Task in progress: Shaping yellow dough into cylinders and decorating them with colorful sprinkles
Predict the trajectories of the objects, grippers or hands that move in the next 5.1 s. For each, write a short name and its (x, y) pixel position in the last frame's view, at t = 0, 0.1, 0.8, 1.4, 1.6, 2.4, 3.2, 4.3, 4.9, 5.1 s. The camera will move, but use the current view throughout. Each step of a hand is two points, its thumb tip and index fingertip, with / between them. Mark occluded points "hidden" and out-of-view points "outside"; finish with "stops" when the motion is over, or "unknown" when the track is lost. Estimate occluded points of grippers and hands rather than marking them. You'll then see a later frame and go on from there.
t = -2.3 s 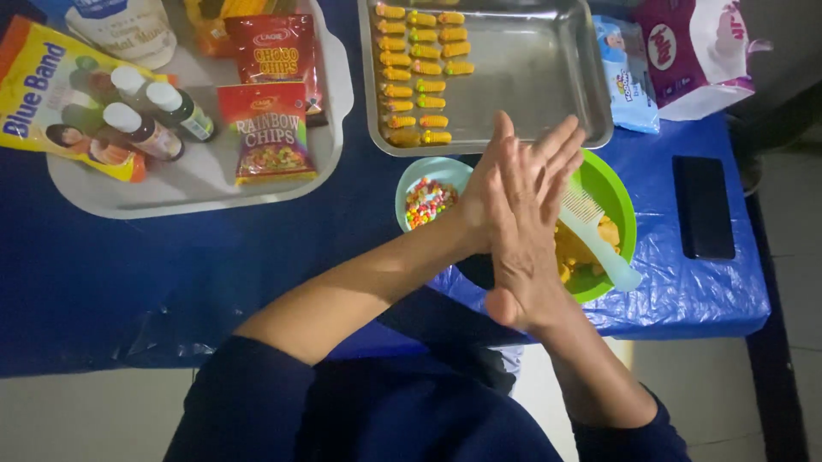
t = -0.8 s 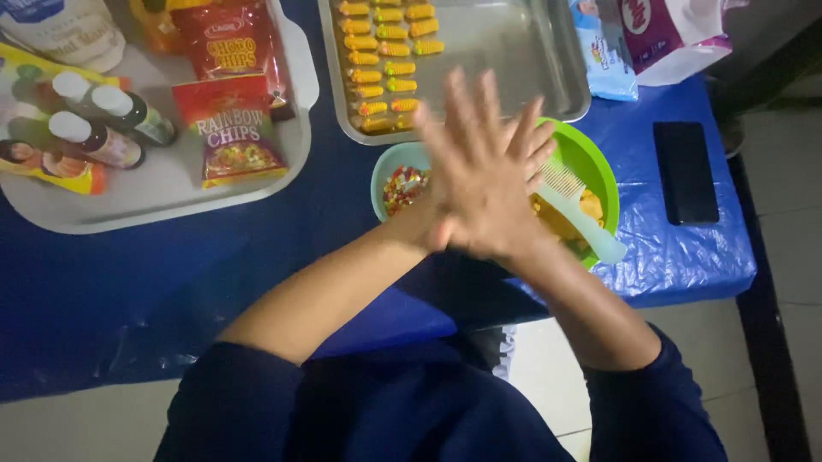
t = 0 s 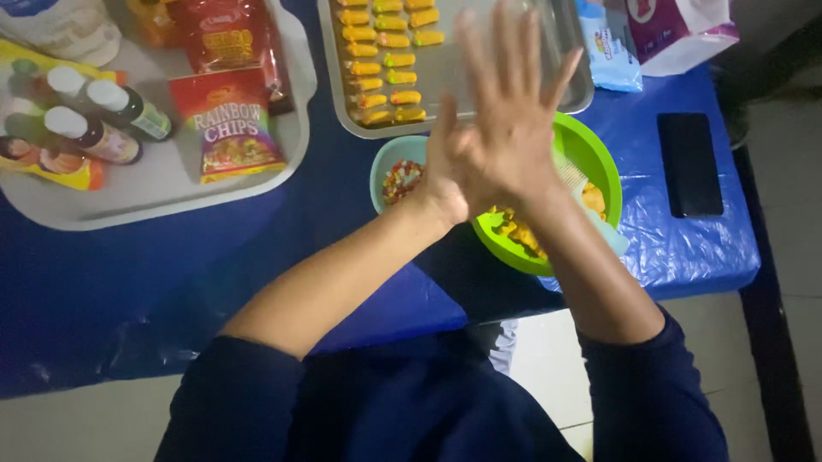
small yellow dough piece: hidden (490, 166) (495, 156) (499, 147) hidden hidden (518, 146) (588, 112) (562, 160) hidden
pale blue plastic comb: (581, 205) (581, 205) (581, 205) (581, 205) (581, 205) (581, 205) (581, 205) (560, 176) (554, 195) (540, 185)
left hand: (441, 127)/(498, 92) (453, 91)/(537, 101) (437, 133)/(447, 86) (499, 100)/(546, 93) (478, 85)/(537, 76) (456, 157)/(444, 71) (523, 112)/(552, 93) (524, 153)/(496, 119) (509, 131)/(547, 118) (501, 132)/(543, 121)
right hand: (465, 131)/(484, 18) (553, 79)/outside (424, 244)/(403, 118) (524, 52)/outside (444, 164)/(451, 46) (438, 177)/(435, 53) (524, 157)/(532, 145) (589, 109)/(594, 108) (575, 159)/(577, 156) (548, 174)/(549, 169)

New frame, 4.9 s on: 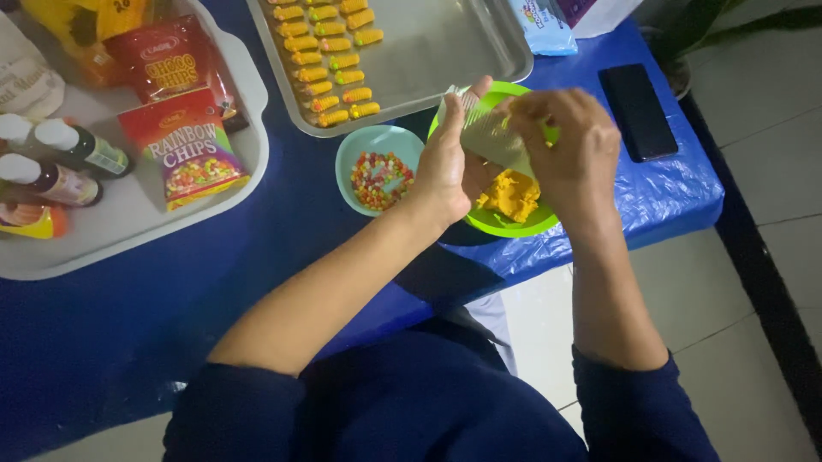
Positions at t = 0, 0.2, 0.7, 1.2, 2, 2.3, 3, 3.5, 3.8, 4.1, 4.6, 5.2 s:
small yellow dough piece: (506, 112) hidden hidden hidden (506, 124) (543, 104) (507, 102) (454, 103) (462, 112) (450, 127) (349, 157) (282, 161)
pale blue plastic comb: (503, 144) (489, 136) (501, 151) (511, 164) (491, 150) (524, 131) (533, 139) stops
left hand: (451, 94)/(486, 79) (443, 96)/(482, 83) (461, 98)/(485, 91) (462, 108)/(495, 98) (457, 108)/(489, 98) (475, 106)/(476, 94) (457, 73)/(484, 50) (436, 52)/(492, 55) (435, 55)/(501, 72) (428, 57)/(492, 75) (322, 93)/(391, 91) (239, 109)/(308, 90)
right hand: (517, 109)/(519, 105) (496, 128)/(497, 124) (460, 105)/(459, 46) (496, 64)/(503, 28) (518, 136)/(519, 127) (557, 118)/(549, 111) (515, 107)/(519, 111) (467, 134)/(484, 70) (464, 140)/(462, 81) (451, 139)/(463, 104) (377, 184)/(372, 101) (386, 157)/(390, 159)

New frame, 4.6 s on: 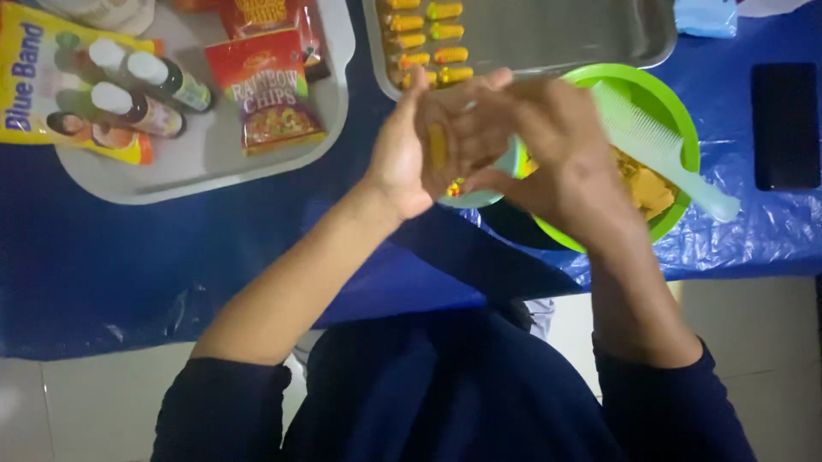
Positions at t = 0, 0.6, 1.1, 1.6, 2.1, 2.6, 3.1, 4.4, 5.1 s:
small yellow dough piece: (438, 146) (363, 132) (372, 139) (375, 141) (368, 142) (357, 136) (364, 139) stops
left hand: (423, 69)/(503, 77) (329, 68)/(405, 55) (334, 74)/(423, 62) (386, 114)/(417, 54) (320, 88)/(400, 54) (314, 94)/(401, 62) (341, 90)/(397, 57) (363, 103)/(396, 52) (362, 103)/(392, 51)
right hand: (461, 182)/(481, 93) (474, 144)/(478, 148) (464, 148)/(468, 146) (445, 142)/(464, 138) (383, 145)/(385, 142) (367, 140)/(372, 140) (402, 112)/(406, 112) (459, 130)/(462, 134) (459, 144)/(466, 141)

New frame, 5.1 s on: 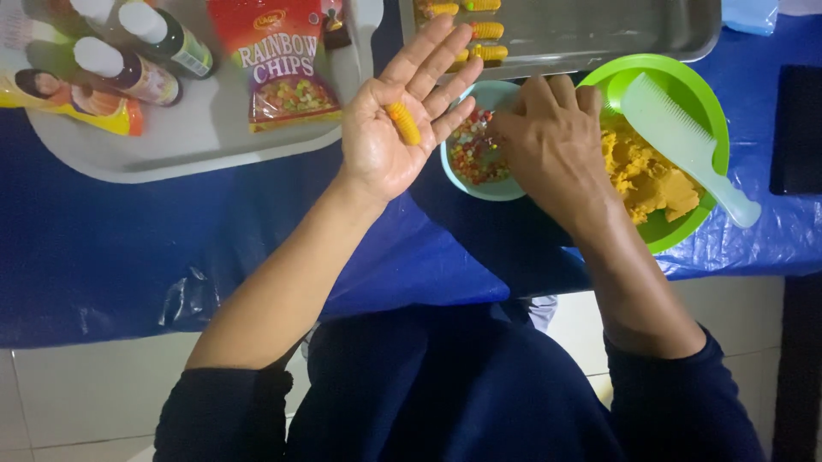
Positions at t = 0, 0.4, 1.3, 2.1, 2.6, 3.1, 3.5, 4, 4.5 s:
small yellow dough piece: (403, 123) (404, 124) (410, 128) (405, 123) (403, 124) (405, 123) (413, 132) stops
left hand: (402, 84)/(443, 25) (403, 86)/(445, 25) (411, 93)/(458, 30) (402, 80)/(447, 23) (402, 87)/(443, 21) (401, 83)/(447, 21) (420, 94)/(463, 34) (425, 98)/(468, 43) (414, 96)/(457, 39)
right hand: (492, 132)/(501, 129) (496, 136)/(498, 133) (490, 144)/(489, 139) (478, 143)/(471, 148) (465, 147)/(473, 144) (476, 145)/(481, 149) (476, 119)/(484, 129) (430, 117)/(428, 120) (426, 119)/(414, 110)

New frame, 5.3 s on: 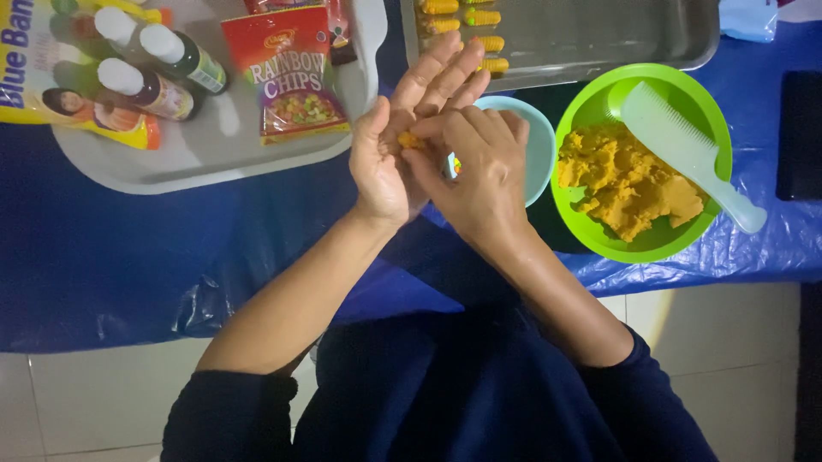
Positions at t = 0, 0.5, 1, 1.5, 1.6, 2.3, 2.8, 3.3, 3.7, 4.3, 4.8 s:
small yellow dough piece: (411, 140) (425, 133) outside outside stops
left hand: (382, 100)/(453, 41) (355, 93)/(430, 23) (517, 232)/(516, 217) (512, 214)/(514, 198) (511, 211)/(514, 198) (512, 210)/(511, 197) (513, 205)/(499, 203) (516, 224)/(505, 208) (511, 229)/(502, 215) (519, 232)/(507, 216) (576, 220)/(584, 213)
right hand: (414, 143)/(420, 139) (438, 139)/(435, 127) outside outside outside outside (737, 101)/(726, 123) (629, 205)/(640, 186) (622, 181)/(623, 173) (600, 158)/(612, 159) (669, 151)/(664, 127)

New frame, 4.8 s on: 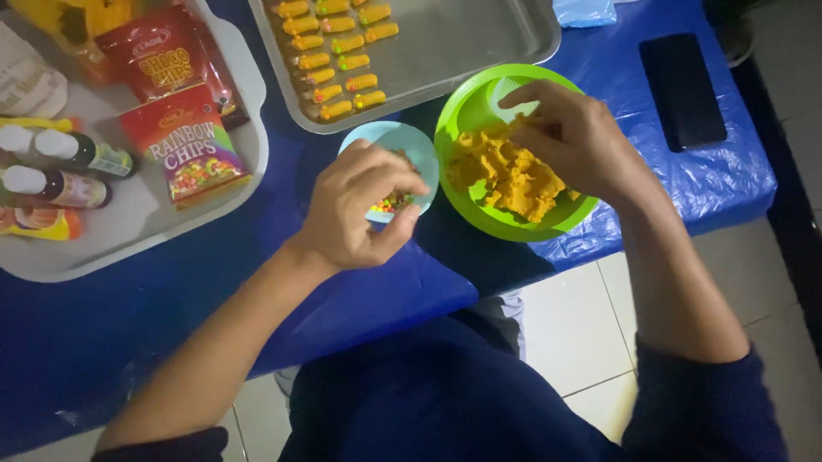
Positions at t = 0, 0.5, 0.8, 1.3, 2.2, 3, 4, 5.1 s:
small yellow dough piece: (528, 124) (554, 140) (547, 158) (561, 156) (544, 116) (541, 114) (516, 114) hidden
left hand: (416, 202)/(422, 195) (547, 87)/(557, 70) (544, 106)/(554, 87) (521, 92)/(533, 85) (548, 116)/(549, 100) (549, 119)/(551, 110) (516, 93)/(540, 90) (491, 97)/(550, 69)
right hand: (515, 129)/(506, 111) (550, 143)/(531, 146) (568, 135)/(547, 154) (570, 151)/(571, 106) (539, 137)/(561, 89) (541, 131)/(551, 97) (552, 137)/(559, 120) (519, 165)/(501, 42)

